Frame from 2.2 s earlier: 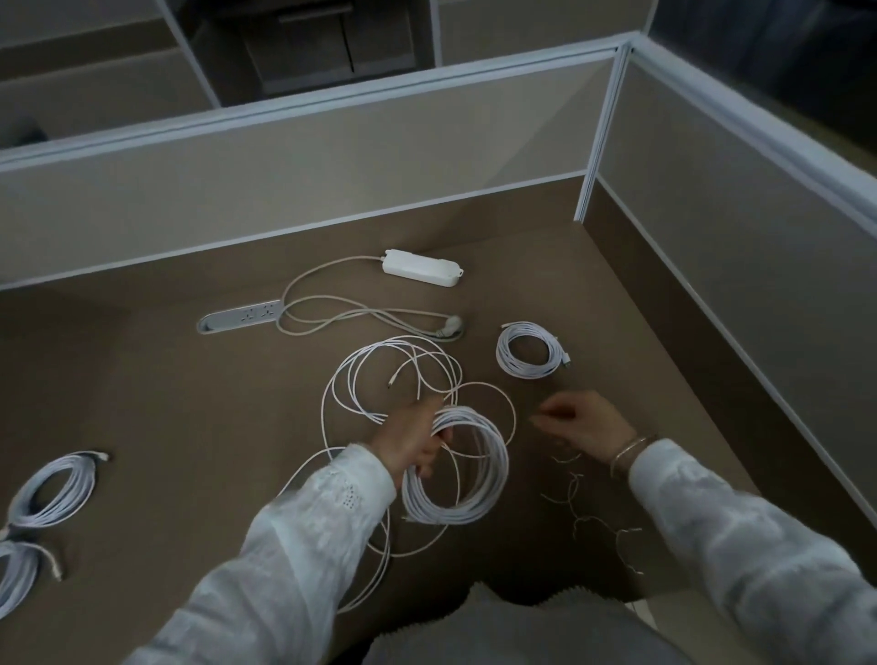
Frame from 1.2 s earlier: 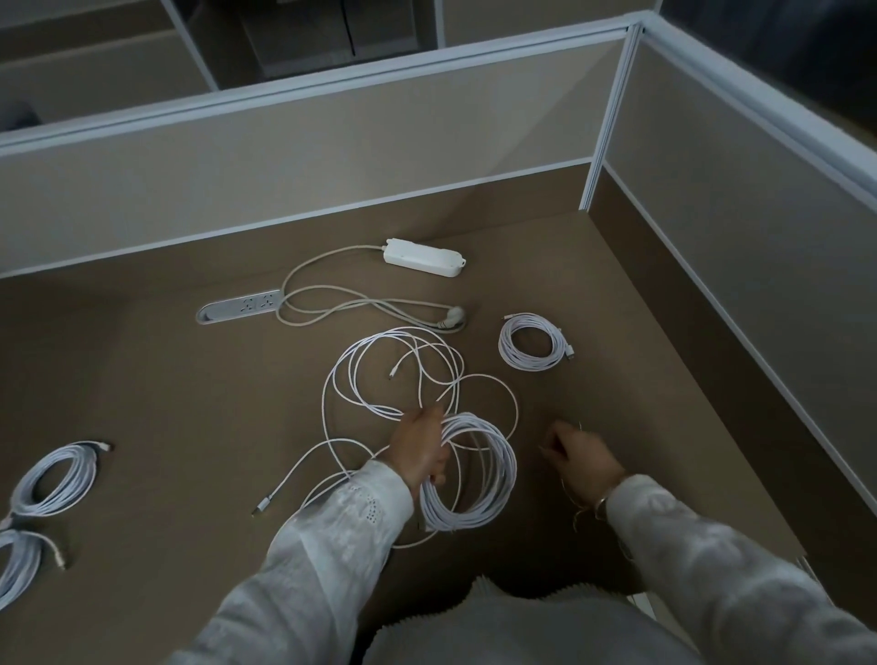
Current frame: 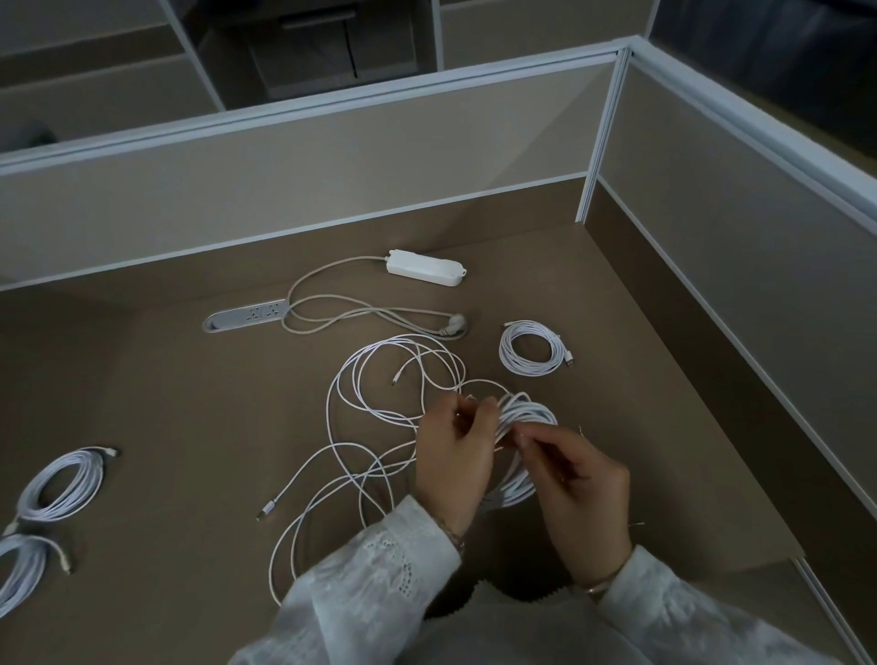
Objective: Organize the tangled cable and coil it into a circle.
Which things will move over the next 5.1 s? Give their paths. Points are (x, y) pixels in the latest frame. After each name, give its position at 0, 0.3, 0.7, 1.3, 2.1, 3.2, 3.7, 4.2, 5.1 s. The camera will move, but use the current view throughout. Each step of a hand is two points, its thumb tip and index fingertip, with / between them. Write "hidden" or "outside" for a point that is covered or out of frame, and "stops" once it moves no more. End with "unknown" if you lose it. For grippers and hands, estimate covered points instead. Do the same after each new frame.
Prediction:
coiled white cable: (518, 448) (512, 445) (502, 484) (480, 507) (432, 572) (429, 451) (421, 469) (389, 474) outside
thin twist tie: hidden hidden (501, 410) (502, 437) (475, 449) (470, 397) (464, 409) (442, 406) (211, 446)
left hand: (498, 394)/(494, 419) (495, 394)/(487, 389) (505, 413)/(511, 438) (512, 469)/(519, 464) (505, 468)/(500, 472) (482, 409)/(463, 368) (450, 379)/(460, 378) (434, 372)/(431, 405) (196, 450)/(193, 444)
right hand: (527, 442)/(517, 423) (520, 437)/(518, 420) (516, 420)/(506, 412) (509, 452)/(499, 428) (471, 438)/(466, 438) (484, 403)/(469, 396) (476, 428)/(467, 398) (446, 412)/(450, 402) (209, 462)/(224, 437)

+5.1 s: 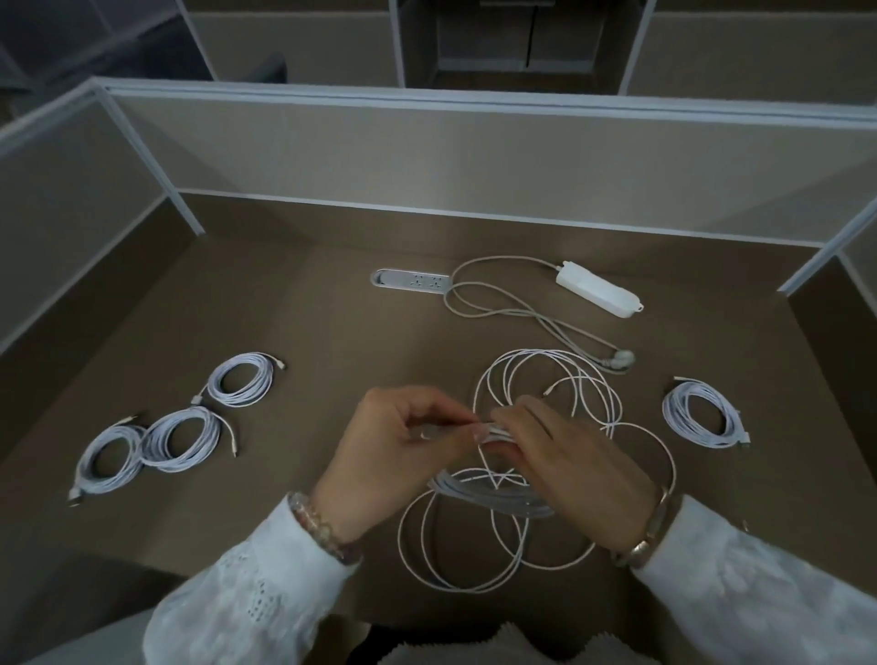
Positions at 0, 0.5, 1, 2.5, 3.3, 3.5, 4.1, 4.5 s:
coiled white cable: (493, 477) (200, 397) (161, 417) (219, 407) stops
long white USB cable: (541, 459) (541, 459) (541, 459) (532, 468) (531, 438) (532, 435) (521, 432) (528, 442)
thin twist tie: (489, 431) (357, 369) (260, 419) hidden hidden hidden hidden hidden
left hand: (482, 431)/(479, 424) (328, 408)/(326, 438) (258, 458)/(262, 458) (428, 462)/(423, 449) (402, 314)/(404, 327) (420, 325)/(420, 345) (451, 407)/(441, 411) (449, 365)/(405, 404)
right hand: (487, 445)/(489, 422) (366, 375)/(370, 391) (304, 467)/(304, 452) (494, 515)/(503, 511) (540, 455)/(545, 454) (504, 457)/(500, 461) (466, 445)/(464, 428) (476, 396)/(471, 403)

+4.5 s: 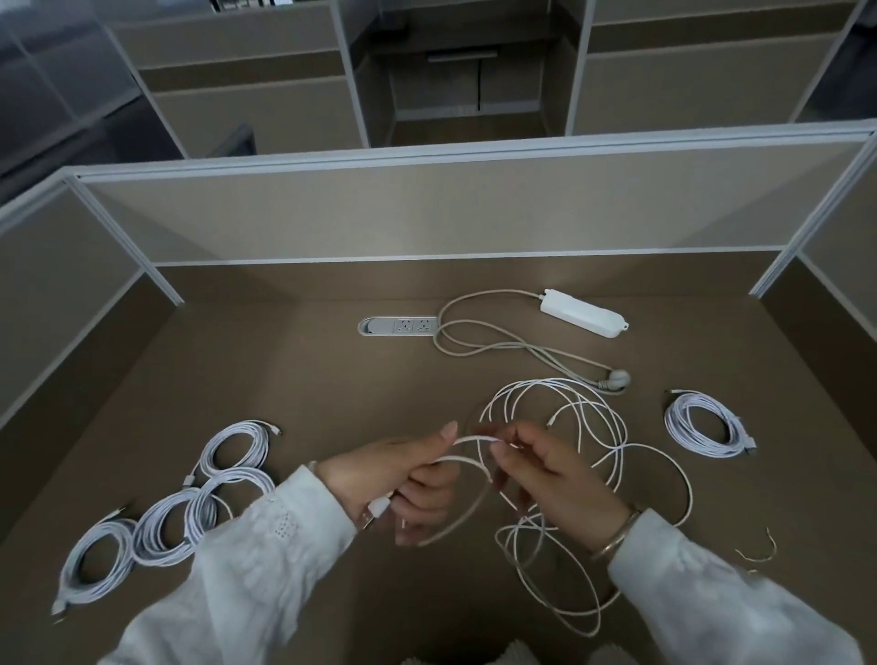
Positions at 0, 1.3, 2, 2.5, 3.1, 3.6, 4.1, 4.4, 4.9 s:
long white USB cable: (548, 487) (535, 450) (512, 505) (516, 507) (508, 473) (494, 471) (487, 492) stops
left hand: (458, 418)/(418, 465) (340, 333)/(346, 354) (462, 410)/(451, 427) (467, 425)/(457, 428) (416, 365)/(414, 390) (405, 374)/(401, 403) (468, 395)/(454, 433) (459, 378)/(429, 412) (445, 379)/(437, 406)
right hand: (488, 445)/(484, 453) (512, 474)/(516, 477) (434, 422)/(451, 410) (463, 412)/(479, 407) (490, 421)/(484, 438) (506, 423)/(496, 421) (466, 422)/(479, 423) (458, 429)/(473, 400) (467, 440)/(465, 431)

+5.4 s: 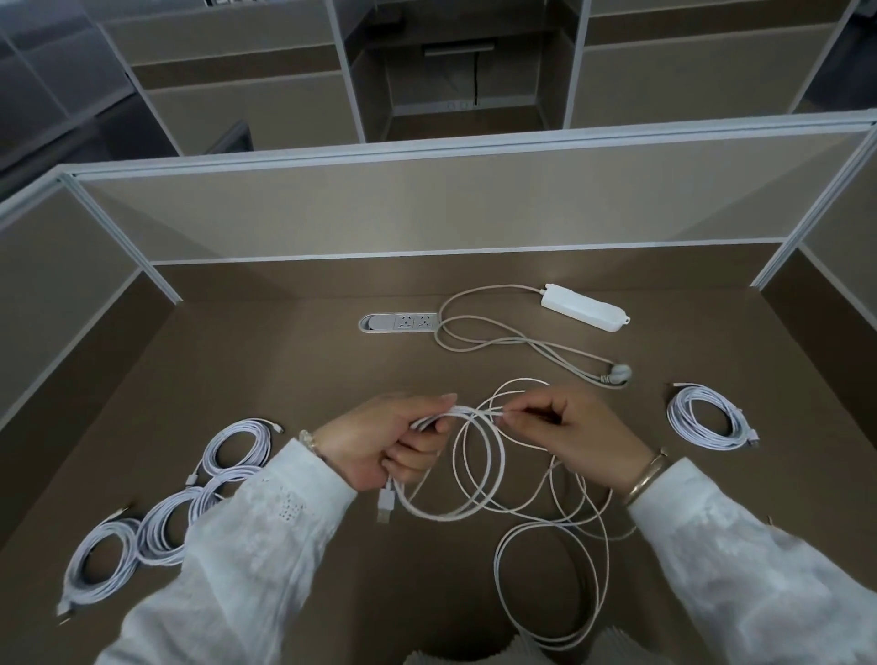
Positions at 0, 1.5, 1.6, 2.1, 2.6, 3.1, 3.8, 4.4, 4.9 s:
long white USB cable: (496, 487) (495, 487) (494, 491) (495, 495) (496, 478) (495, 478) (446, 411) (454, 454) (455, 455)
left hand: (455, 395)/(440, 425) (437, 399)/(431, 420) (437, 410)/(428, 428) (453, 400)/(441, 429) (446, 381)/(438, 414) (452, 371)/(449, 401) (343, 292)/(348, 324) (436, 340)/(424, 370) (417, 362)/(411, 385)
right hand: (502, 414)/(493, 421) (498, 420)/(490, 416) (499, 420)/(491, 420) (482, 419)/(478, 399) (499, 371)/(484, 409) (487, 364)/(475, 406) (484, 419)/(486, 436) (446, 379)/(462, 373) (500, 345)/(507, 350)

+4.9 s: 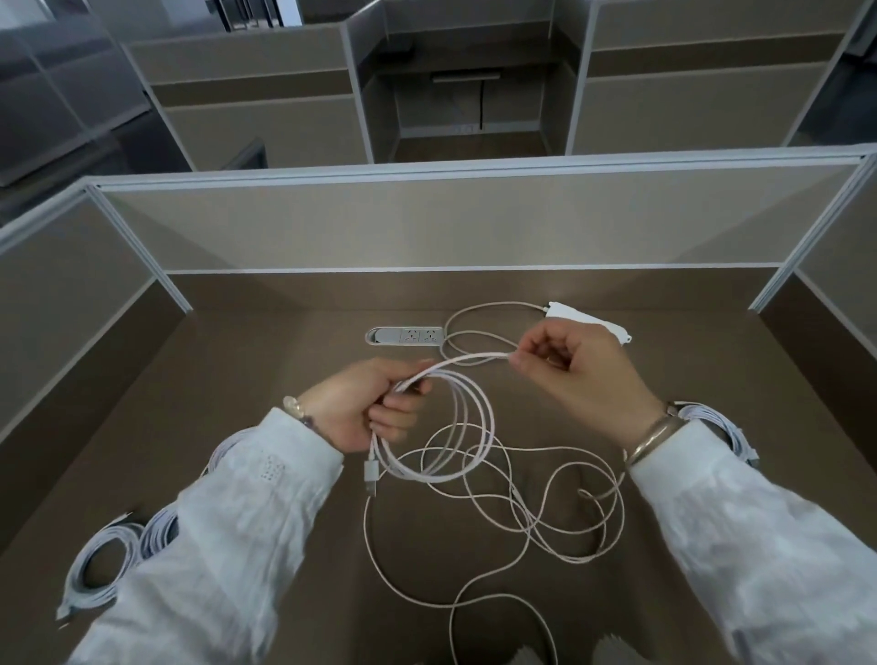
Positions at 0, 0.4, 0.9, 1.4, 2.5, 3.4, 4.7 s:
long white USB cable: (466, 459) (475, 459) (447, 427) (448, 435) (473, 457) (466, 423) (467, 464)
left hand: (431, 369)/(424, 391) (453, 360)/(429, 389) (372, 318)/(346, 351) (398, 337)/(390, 368) (464, 354)/(447, 389) (424, 331)/(424, 352) (484, 403)/(458, 413)
right hand: (510, 355)/(517, 360) (473, 388)/(467, 408) (520, 405)/(527, 410) (481, 424)/(477, 441) (484, 418)/(478, 402) (515, 383)/(488, 413) (466, 394)/(465, 397)

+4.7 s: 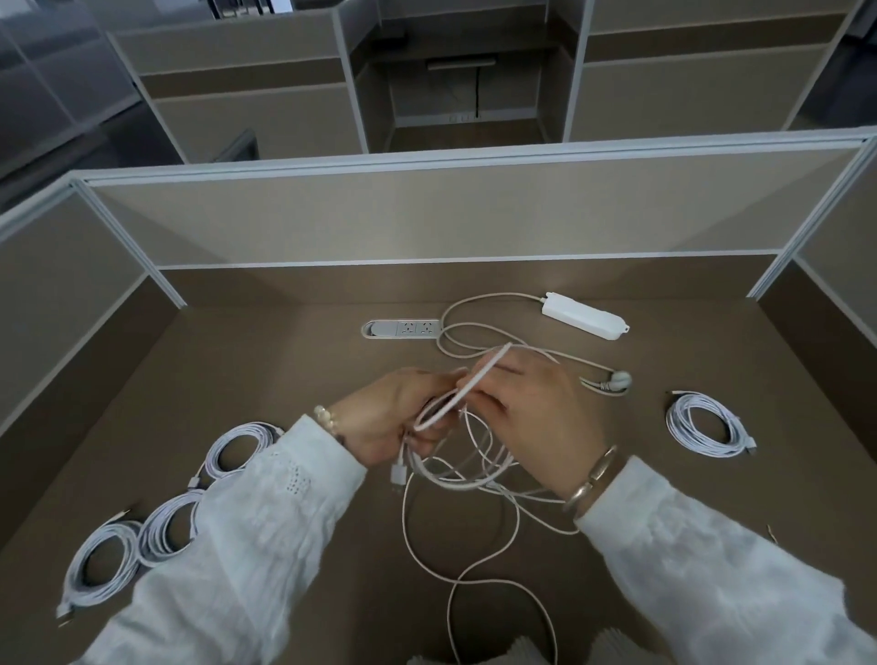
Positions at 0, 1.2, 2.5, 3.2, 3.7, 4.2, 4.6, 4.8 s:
long white USB cable: (463, 459) (495, 462) (547, 413) (530, 470) (518, 485) (509, 484) (492, 447) (475, 425)
left hand: (479, 397)/(454, 408) (512, 374)/(495, 406) (502, 313)/(518, 343) (545, 398)/(501, 411) (553, 397)/(524, 429) (533, 440)/(497, 428) (469, 412)/(437, 392) (445, 394)/(414, 375)
right hand: (461, 388)/(460, 392) (492, 443)/(494, 398) (627, 426)/(624, 412) (529, 422)/(534, 406) (534, 436)/(529, 410) (531, 429)/(527, 408) (522, 441)/(510, 411) (550, 428)/(547, 427)

